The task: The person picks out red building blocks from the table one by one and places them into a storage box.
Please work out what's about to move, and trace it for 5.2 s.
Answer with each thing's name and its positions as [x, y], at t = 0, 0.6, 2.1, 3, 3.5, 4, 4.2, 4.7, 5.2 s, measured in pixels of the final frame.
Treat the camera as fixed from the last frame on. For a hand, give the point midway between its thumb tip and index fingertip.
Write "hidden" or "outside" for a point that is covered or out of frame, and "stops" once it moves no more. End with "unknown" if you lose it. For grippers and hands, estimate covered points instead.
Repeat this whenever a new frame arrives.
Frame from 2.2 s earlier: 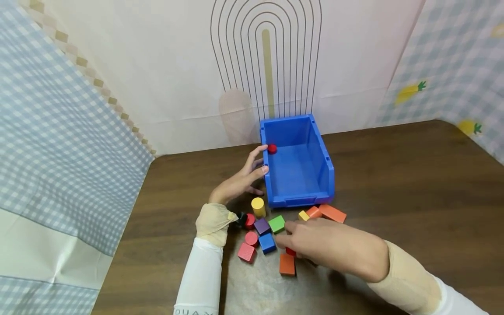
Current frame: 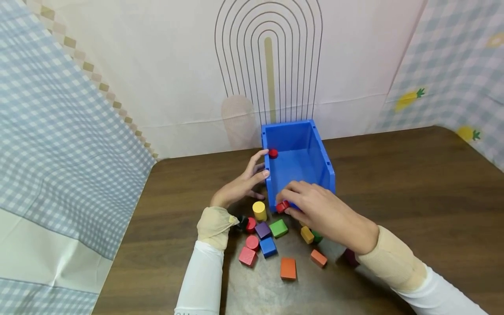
red cylinder block: [283, 207] [284, 209] [287, 202] [285, 189] [284, 190] [282, 192] [281, 191] [279, 194] [278, 197]
right hand: [284, 208] [285, 211] [289, 203] [285, 188] [283, 190] [282, 190] [282, 190] [281, 193] [279, 195]

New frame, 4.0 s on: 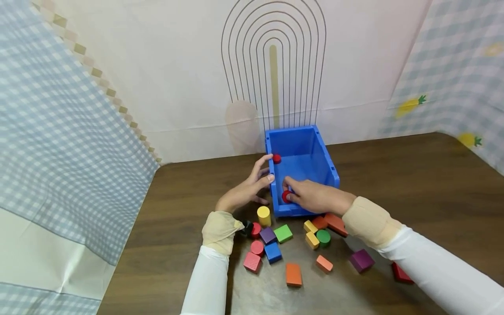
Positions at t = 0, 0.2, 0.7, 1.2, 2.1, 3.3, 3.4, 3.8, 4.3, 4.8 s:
right hand: [287, 194] [286, 194] [285, 198] [283, 200] [285, 196] [293, 186] [293, 186] [294, 185] [295, 185] [290, 190]

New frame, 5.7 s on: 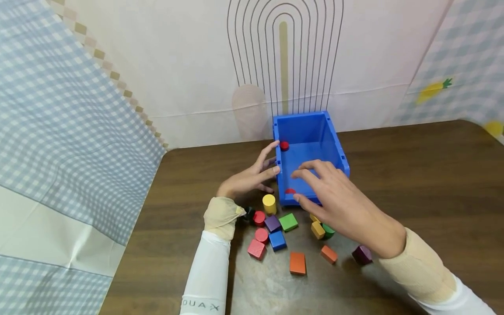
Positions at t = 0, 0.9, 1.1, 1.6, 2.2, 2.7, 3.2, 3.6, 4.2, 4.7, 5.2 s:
right hand: [294, 189] [282, 203] [280, 205] [275, 208] [265, 223] [260, 232] [256, 239] [254, 247] stops

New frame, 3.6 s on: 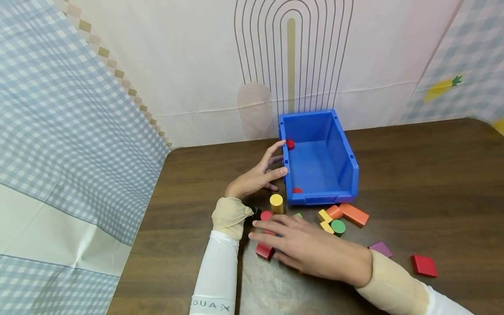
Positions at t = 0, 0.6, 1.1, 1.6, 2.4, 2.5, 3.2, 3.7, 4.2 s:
red cube block: [264, 250] [264, 250] [264, 250] [264, 253] [266, 256] [266, 257] [267, 257] [266, 260] [266, 263]
right hand: [263, 247] [263, 254] [263, 251] [264, 250] [267, 251] [267, 252] [268, 252] [266, 257] [264, 259]

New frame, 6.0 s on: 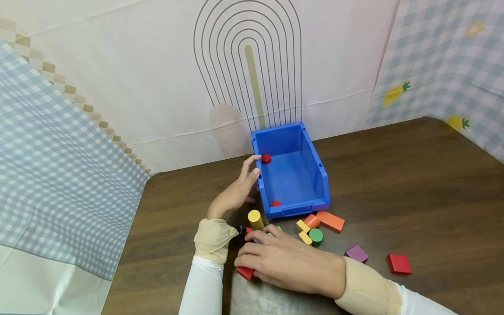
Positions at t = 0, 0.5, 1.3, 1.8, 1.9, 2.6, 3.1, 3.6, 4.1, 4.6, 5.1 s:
red cube block: [246, 270] [247, 266] [247, 256] [249, 250] [249, 249] [254, 237] [256, 228] [257, 223] [260, 215] [268, 201] [274, 191]
right hand: [246, 269] [247, 264] [248, 254] [251, 244] [252, 243] [256, 234] [258, 226] [258, 222] [263, 215] [270, 203] [277, 195]

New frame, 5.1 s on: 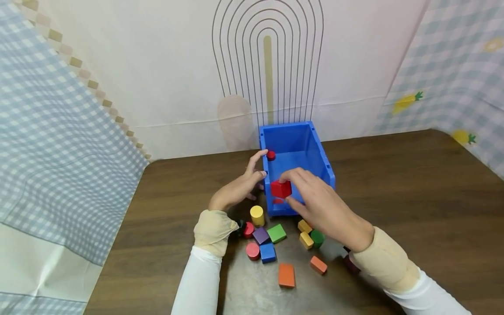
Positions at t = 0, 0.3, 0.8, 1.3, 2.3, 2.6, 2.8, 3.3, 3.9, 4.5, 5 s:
right hand: [284, 193] [288, 189] [291, 185] [289, 185] stops

